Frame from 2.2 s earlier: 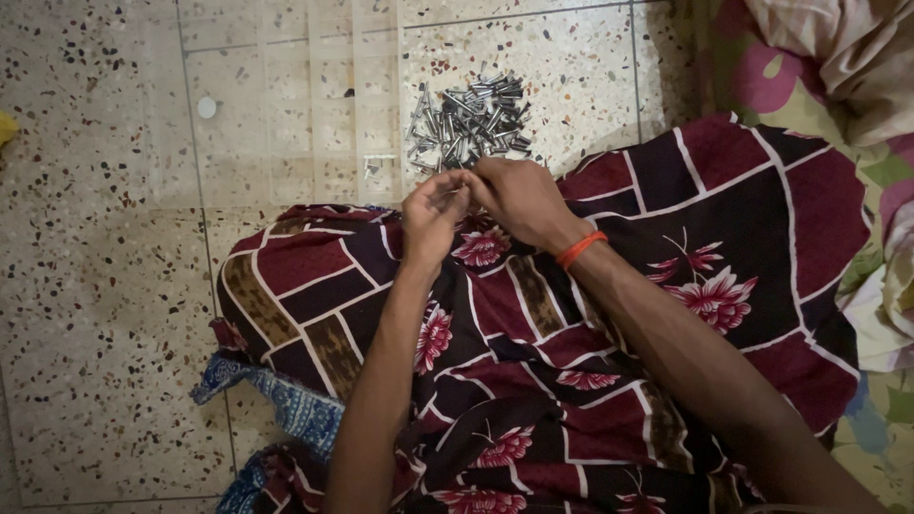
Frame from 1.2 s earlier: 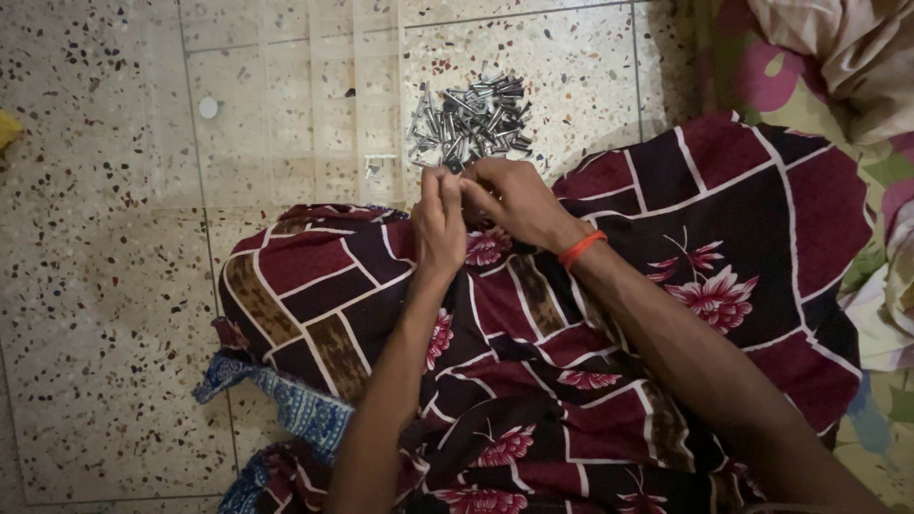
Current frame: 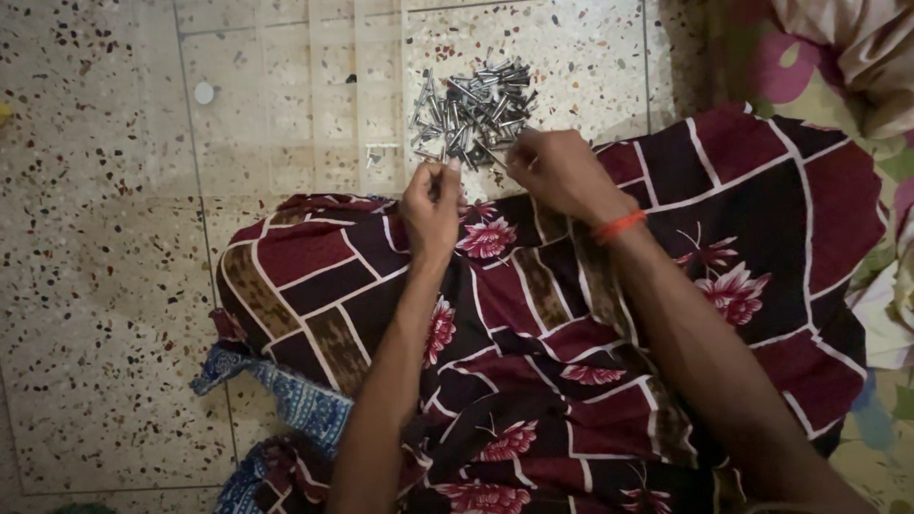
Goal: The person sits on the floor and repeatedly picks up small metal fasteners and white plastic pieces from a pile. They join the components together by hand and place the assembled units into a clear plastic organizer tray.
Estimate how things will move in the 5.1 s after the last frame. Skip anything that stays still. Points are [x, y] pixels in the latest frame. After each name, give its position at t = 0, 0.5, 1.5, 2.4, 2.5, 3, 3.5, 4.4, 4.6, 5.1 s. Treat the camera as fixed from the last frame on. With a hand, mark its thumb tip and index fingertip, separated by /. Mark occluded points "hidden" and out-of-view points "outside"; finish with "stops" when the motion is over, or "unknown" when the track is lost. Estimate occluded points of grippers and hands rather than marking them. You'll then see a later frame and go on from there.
small silver screw: hidden hidden hidden [486, 177] [485, 174] [465, 179] hidden hidden hidden hidden
left hand: [454, 163]/[455, 181] [477, 181]/[479, 195] [482, 186]/[480, 182] [472, 189]/[472, 172] [471, 192]/[472, 175] [472, 184]/[471, 171] [423, 178]/[415, 168] [361, 167]/[366, 163] stops
right hand: [512, 169]/[514, 159] [519, 217]/[525, 212] [509, 260]/[500, 248] [493, 187]/[487, 171] [487, 190]/[479, 169] [489, 184]/[482, 171] [491, 181]/[487, 171] [490, 189]/[485, 180] stops

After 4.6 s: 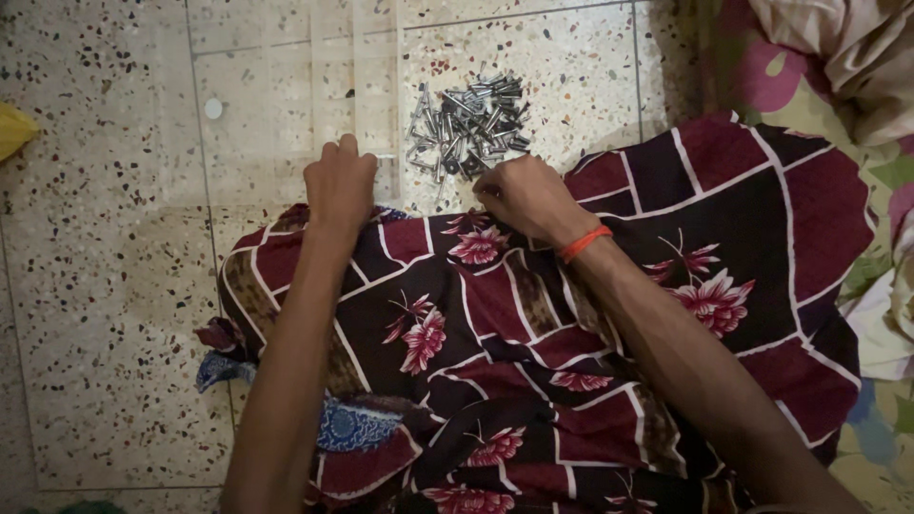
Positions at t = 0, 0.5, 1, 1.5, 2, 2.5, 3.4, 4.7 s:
left hand: [362, 175]/[365, 171] [361, 177]/[364, 173] [359, 170]/[357, 170] [361, 168]/[361, 162] [363, 170]/[365, 170] [366, 174]/[365, 173] [361, 168]/[361, 157] [466, 208]/[464, 191]

